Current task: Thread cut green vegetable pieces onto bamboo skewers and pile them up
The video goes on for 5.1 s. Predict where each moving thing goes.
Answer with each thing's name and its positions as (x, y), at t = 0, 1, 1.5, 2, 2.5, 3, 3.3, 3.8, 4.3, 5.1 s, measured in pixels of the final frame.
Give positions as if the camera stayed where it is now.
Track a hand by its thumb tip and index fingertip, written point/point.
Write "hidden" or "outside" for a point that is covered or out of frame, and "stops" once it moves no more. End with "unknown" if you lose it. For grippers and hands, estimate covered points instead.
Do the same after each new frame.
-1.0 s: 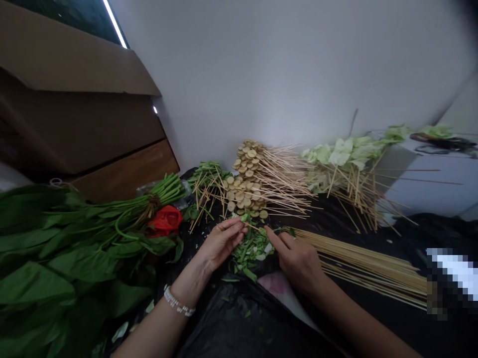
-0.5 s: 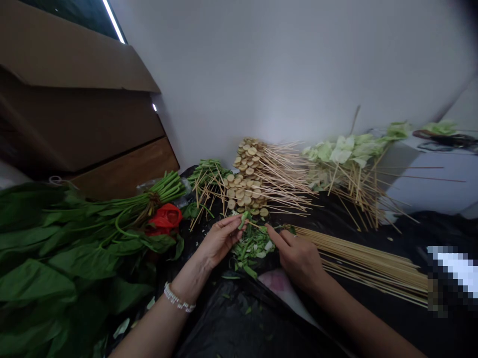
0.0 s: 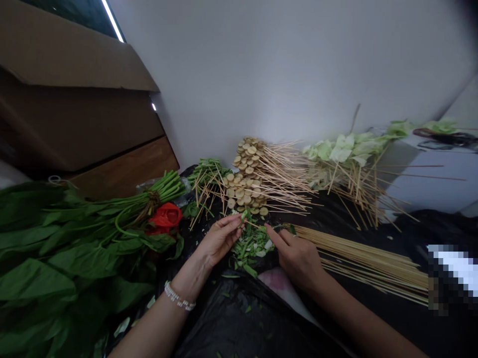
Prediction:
bamboo skewer: (258, 227) (258, 230) (264, 234) (260, 236) (265, 232) (273, 222) (272, 225) (267, 232) (275, 222) (262, 228)
cut green stem piece: (243, 217) (249, 223) (257, 228) (249, 229) (263, 234) (273, 224) (272, 226) (269, 233) (277, 223) (268, 230)
left hand: (243, 221)/(242, 215) (248, 227)/(246, 222) (257, 235)/(255, 228) (261, 238)/(257, 233) (257, 232)/(254, 229) (255, 237)/(248, 244) (250, 251)/(246, 247) (240, 230)/(240, 226) (249, 251)/(247, 247) (238, 219)/(237, 215)
right hand: (285, 243)/(266, 227) (282, 246)/(266, 231) (278, 245)/(264, 234) (272, 244)/(265, 239) (272, 243)/(267, 240) (285, 235)/(276, 229) (285, 237)/(275, 229) (283, 243)/(275, 239) (289, 235)/(281, 230) (280, 241)/(269, 231)

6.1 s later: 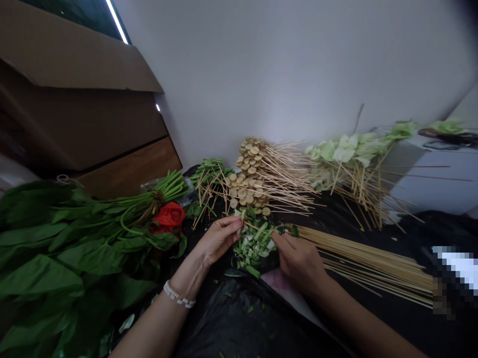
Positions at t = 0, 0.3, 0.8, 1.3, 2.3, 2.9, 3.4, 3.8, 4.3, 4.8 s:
bamboo skewer: (264, 231) (265, 233) (269, 227) (268, 231) (276, 225) (275, 224) (273, 220) (275, 220) (278, 216) (268, 223)
cut green stem piece: (269, 234) (269, 235) (273, 229) (271, 233) (279, 228) (278, 227) (278, 223) (279, 223) (282, 219) (274, 226)
cut green stem piece: (243, 218) (246, 220) (263, 225) hidden hidden hidden (269, 218) (271, 218) (273, 213) (265, 220)
cut green stem piece: hidden hidden hidden hidden hidden (251, 218) (248, 212) (242, 214) (244, 211) (247, 213)
left hand: (245, 224)/(245, 220) (250, 229)/(249, 225) (244, 226)/(243, 228) (238, 240)/(235, 240) (245, 221)/(251, 224) (250, 220)/(252, 218) (247, 216)/(248, 210) stops
right hand: (282, 245)/(270, 235) (281, 246)/(269, 236) (285, 241)/(273, 230) (287, 242)/(277, 234) (292, 238)/(285, 229) (292, 237)/(282, 226) (291, 235)/(281, 223) (293, 235)/(283, 224) (294, 231)/(286, 221) (286, 235)/(277, 226)

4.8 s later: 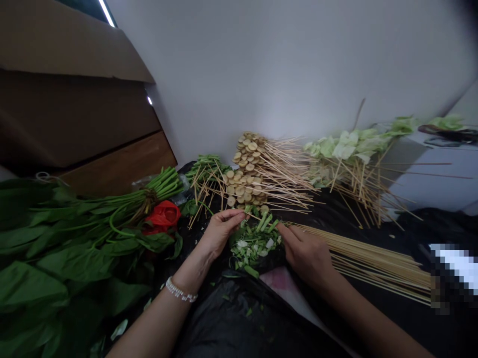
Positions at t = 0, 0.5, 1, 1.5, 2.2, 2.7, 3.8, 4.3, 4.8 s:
bamboo skewer: (267, 223) (267, 223) (267, 223) (265, 228) (276, 219) (275, 220) (272, 221) (268, 223) (266, 224)
cut green stem piece: (264, 220) (263, 221) (263, 221) (260, 225) (272, 216) (271, 217) (269, 219) (266, 221) (264, 222)
cut green stem piece: (245, 213) (243, 216) (243, 215) (246, 218) (268, 215) (268, 216) (265, 217) (262, 220) (260, 221)
left hand: (247, 215)/(245, 212) (244, 215)/(243, 211) (245, 215)/(243, 212) (247, 221)/(246, 217) (253, 230)/(253, 225) (239, 224)/(248, 212) (251, 218)/(250, 215) (246, 216)/(247, 214) (243, 215)/(242, 211)

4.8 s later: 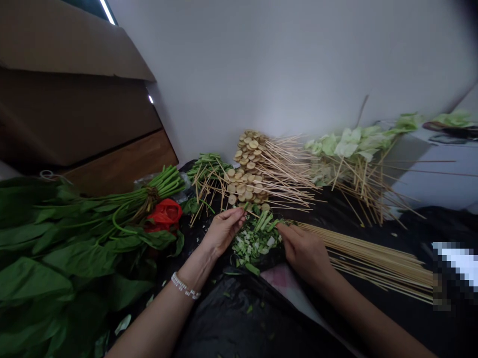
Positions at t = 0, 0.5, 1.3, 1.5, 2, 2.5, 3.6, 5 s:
cut green stem piece: (245, 210) (246, 211) (250, 218) (258, 223) (263, 215) (262, 217) (266, 215) (259, 219)
cut green stem piece: hidden hidden hidden hidden hidden hidden (232, 225) (244, 213)
left hand: (245, 212)/(244, 208) (246, 212)/(245, 211) (252, 219)/(250, 216) (257, 223)/(255, 221) (244, 220)/(242, 223) (242, 227)/(244, 220) (236, 229)/(235, 231) (244, 215)/(243, 211)

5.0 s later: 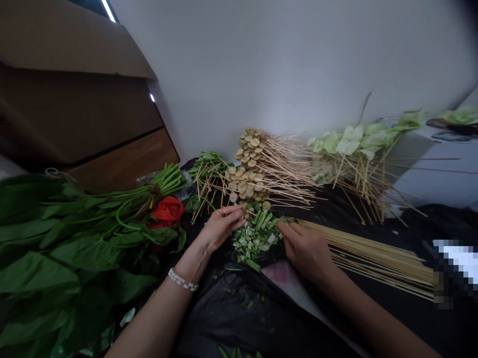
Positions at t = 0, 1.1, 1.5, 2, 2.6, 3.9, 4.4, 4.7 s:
bamboo skewer: (267, 220) (287, 205) (280, 210) (280, 210) (268, 219) (265, 230) (270, 218) (276, 214)
cut green stem piece: (273, 224) (291, 208) (285, 213) (286, 214) (274, 223) (269, 234) (276, 222) (281, 217)
cut green stem piece: (259, 217) (278, 199) hidden hidden hidden hidden hidden hidden
cut green stem piece: (244, 211) (274, 198) (268, 205) (269, 204) (256, 214) hidden hidden hidden
thick green stem piece: (253, 265) (253, 265) (254, 265) (245, 219) (242, 210) (252, 226) (258, 213) (260, 210)
left hand: (244, 213)/(243, 208) (255, 220)/(255, 218) (256, 269)/(258, 264) (243, 226)/(247, 218) (241, 212)/(242, 207) (242, 210)/(244, 204) (206, 253)/(214, 252) (209, 251)/(209, 251)
right hand: (287, 233)/(276, 225) (300, 218)/(292, 210) (295, 223)/(287, 215) (294, 223)/(287, 215) (286, 233)/(275, 224) (286, 239)/(273, 232) (291, 232)/(280, 224) (293, 227)/(284, 218)

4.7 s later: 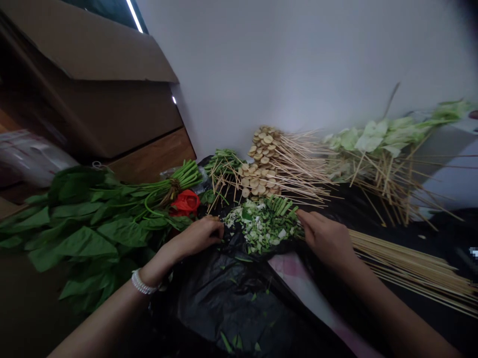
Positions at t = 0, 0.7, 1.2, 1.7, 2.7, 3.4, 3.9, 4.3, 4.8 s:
bamboo skewer: (287, 209) (287, 206) (293, 201) (287, 206) (279, 212) stops
cut green stem piece: (222, 236) (257, 217) (264, 209) (260, 205) (257, 199) stops
left hand: (222, 239)/(222, 240) (262, 222)/(262, 221) (270, 212)/(270, 206) (261, 206)/(264, 201) (257, 202)/(257, 197) (259, 203)/(258, 199) (259, 204)/(260, 202) (258, 203)/(258, 200) (257, 202)/(257, 198)
right hand: (304, 222)/(295, 213) (303, 220)/(296, 213) (305, 216)/(301, 208) (301, 218)/(295, 213) (295, 224)/(287, 219) stops

